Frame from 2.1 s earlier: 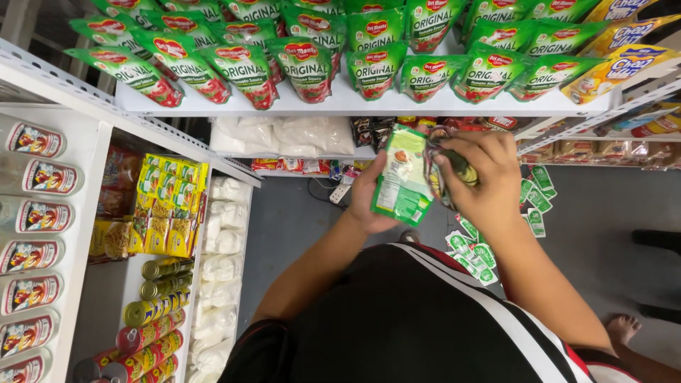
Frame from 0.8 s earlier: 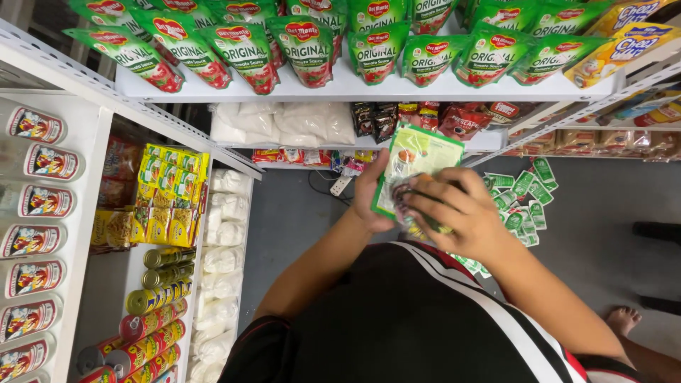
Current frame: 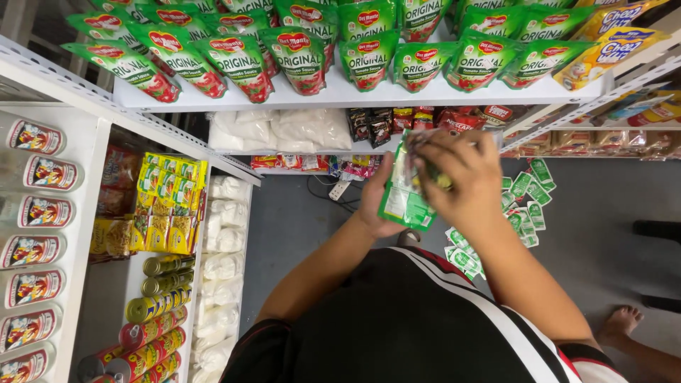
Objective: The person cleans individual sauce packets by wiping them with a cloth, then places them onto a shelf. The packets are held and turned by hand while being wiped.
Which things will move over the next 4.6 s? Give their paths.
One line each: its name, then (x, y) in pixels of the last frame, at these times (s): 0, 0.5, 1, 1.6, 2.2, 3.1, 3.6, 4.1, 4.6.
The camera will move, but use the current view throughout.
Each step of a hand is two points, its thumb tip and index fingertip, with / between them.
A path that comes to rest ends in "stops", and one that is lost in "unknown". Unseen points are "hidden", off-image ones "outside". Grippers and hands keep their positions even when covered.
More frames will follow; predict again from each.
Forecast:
green Del Monte tomato sauce pouch: (411, 183) (412, 187) (407, 183) (413, 175) (409, 160) (412, 175) (419, 181) (416, 174) (412, 163)
dark multicolored cloth: (429, 166) (434, 163) (433, 167) (427, 167) (412, 195) (446, 159) (446, 162) (439, 155) (427, 154)
left hand: (389, 154)/(427, 149) (386, 156)/(424, 153) (386, 147)/(426, 145) (394, 157)/(427, 130) (381, 149)/(409, 123) (392, 148)/(425, 129) (406, 157)/(432, 154) (406, 148)/(438, 140) (397, 136)/(425, 116)
right hand: (420, 164)/(420, 148) (425, 165)/(424, 150) (422, 164)/(422, 148) (419, 168)/(422, 153) (406, 189)/(408, 177) (435, 155)/(441, 140) (439, 163)/(440, 148) (427, 152)/(432, 138) (420, 156)/(421, 139)

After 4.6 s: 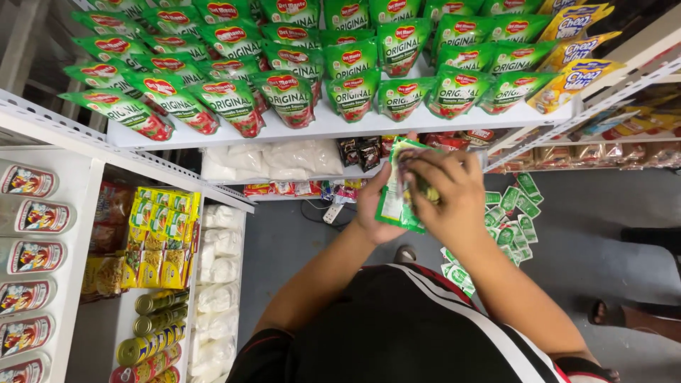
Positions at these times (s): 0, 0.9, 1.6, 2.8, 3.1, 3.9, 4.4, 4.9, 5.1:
green Del Monte tomato sauce pouch: (404, 186) (393, 158) (376, 157) (366, 159) (366, 160) (380, 171) (380, 157) (398, 157) (413, 165)
dark multicolored cloth: (417, 179) (416, 191) (416, 182) (413, 211) (418, 209) (415, 233) (428, 210) (437, 198) (418, 188)
left hand: (388, 161)/(414, 142) (370, 138)/(405, 129) (358, 144)/(382, 127) (348, 164)/(329, 124) (346, 162)/(333, 127) (362, 167)/(352, 127) (362, 158)/(359, 122) (367, 149)/(384, 111) (381, 150)/(413, 128)
right hand: (411, 180)/(410, 164) (404, 195)/(408, 177) (406, 188)/(410, 167) (400, 199)/(408, 187) (406, 205)/(411, 191) (407, 228)/(410, 216) (414, 206)/(418, 195) (430, 194)/(438, 177) (403, 178)/(409, 164)

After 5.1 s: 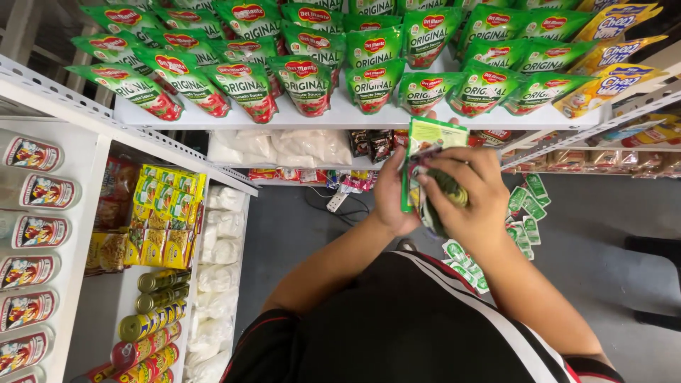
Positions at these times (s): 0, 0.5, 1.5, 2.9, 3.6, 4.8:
green Del Monte tomato sauce pouch: (432, 163) (421, 165) (405, 175) (400, 148) (421, 153) (431, 138)
dark multicolored cloth: (438, 189) (430, 178) (405, 189) (426, 179) (416, 171) (459, 187)
left hand: (400, 144)/(435, 124) (386, 140)/(428, 119) (387, 149)/(422, 137) (354, 119)/(405, 101) (395, 137)/(427, 128) (419, 130)/(425, 105)
right hand: (423, 177)/(431, 163) (418, 171)/(426, 156) (398, 189)/(401, 170) (415, 175)/(419, 159) (406, 165)/(410, 147) (447, 160)/(446, 138)

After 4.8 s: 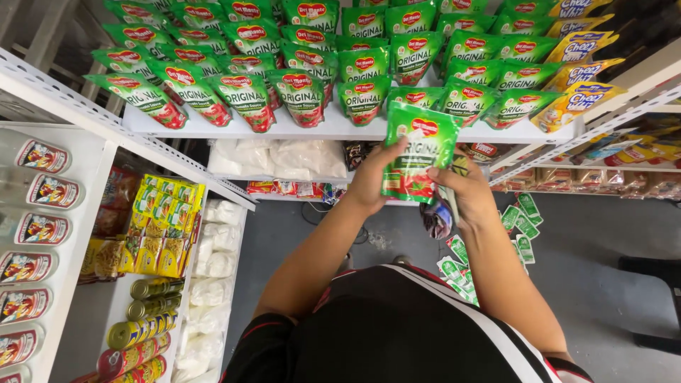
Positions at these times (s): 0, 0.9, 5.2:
green Del Monte tomato sauce pouch: (417, 153) (409, 180) hidden
dark multicolored cloth: (444, 200) (418, 166) (439, 65)
green Del Monte tomato sauce pouch: (363, 100) (363, 100) (382, 80)
left hand: (405, 146)/(411, 123) (382, 156)/(412, 152) (357, 78)/(362, 67)
right hand: (432, 174)/(431, 154) (412, 163)/(413, 149) (420, 73)/(425, 77)

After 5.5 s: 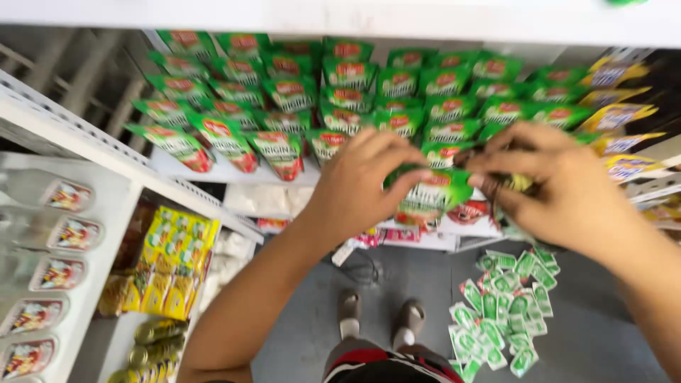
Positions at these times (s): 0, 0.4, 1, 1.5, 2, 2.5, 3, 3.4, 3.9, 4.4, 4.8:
dark multicolored cloth: (502, 189) (550, 314) (507, 281) (444, 274) (460, 310) (472, 318) (476, 297) (456, 293) (461, 251) (479, 255) (459, 277)
green Del Monte tomato sauce pouch: (428, 196) (449, 290) (458, 225) (443, 227) (468, 240) (469, 244) (465, 244) (464, 240) (444, 241) (440, 242) (445, 234)
left hand: (423, 179)/(417, 165) (425, 279)/(447, 256) (435, 221)/(466, 217) (412, 211)/(459, 217) (432, 211)/(479, 223) (431, 213)/(479, 223) (425, 212)/(481, 223) (420, 212)/(469, 231) (409, 208)/(457, 211) (411, 207)/(458, 216) (408, 204)/(454, 220)
right hand: (489, 188)/(474, 164) (495, 284)/(483, 269) (477, 277)/(524, 253) (434, 270)/(451, 257) (456, 295)/(469, 286) (467, 307)/(476, 299) (461, 290)/(472, 280) (446, 289)/(465, 279) (459, 273)/(442, 269) (450, 279)/(458, 286) (445, 300)/(455, 315)

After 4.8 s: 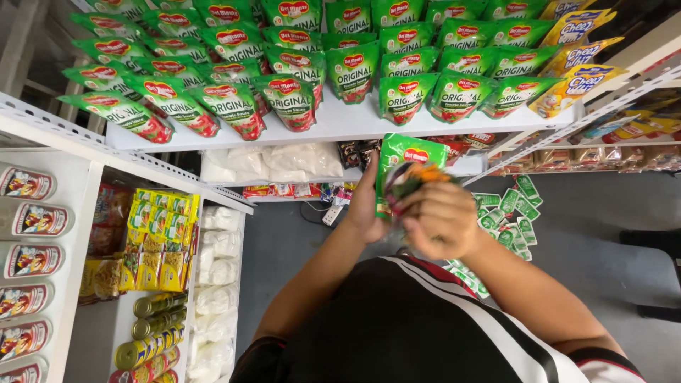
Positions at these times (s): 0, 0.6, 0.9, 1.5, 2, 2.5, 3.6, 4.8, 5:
dark multicolored cloth: (413, 189) (435, 168) (408, 192) (427, 184) (418, 214) (409, 206) (427, 195) (426, 197) (428, 219)
green Del Monte tomato sauce pouch: (406, 177) (406, 186) (404, 176) (400, 192) (403, 206) (414, 194) (397, 199) (409, 203) (411, 196)
left hand: (372, 157)/(411, 163) (387, 161)/(424, 160) (373, 156)/(412, 159) (373, 168)/(415, 170) (384, 183)/(418, 184) (383, 176)/(420, 183) (369, 177)/(410, 176) (390, 185)/(419, 183) (386, 178)/(421, 179)
right hand: (405, 211)/(417, 223) (432, 170)/(437, 189) (404, 201)/(419, 218) (418, 181)/(427, 201) (411, 216)/(419, 230) (413, 226)/(413, 239) (420, 188)/(419, 206) (424, 187)/(426, 207) (421, 211)/(424, 229)

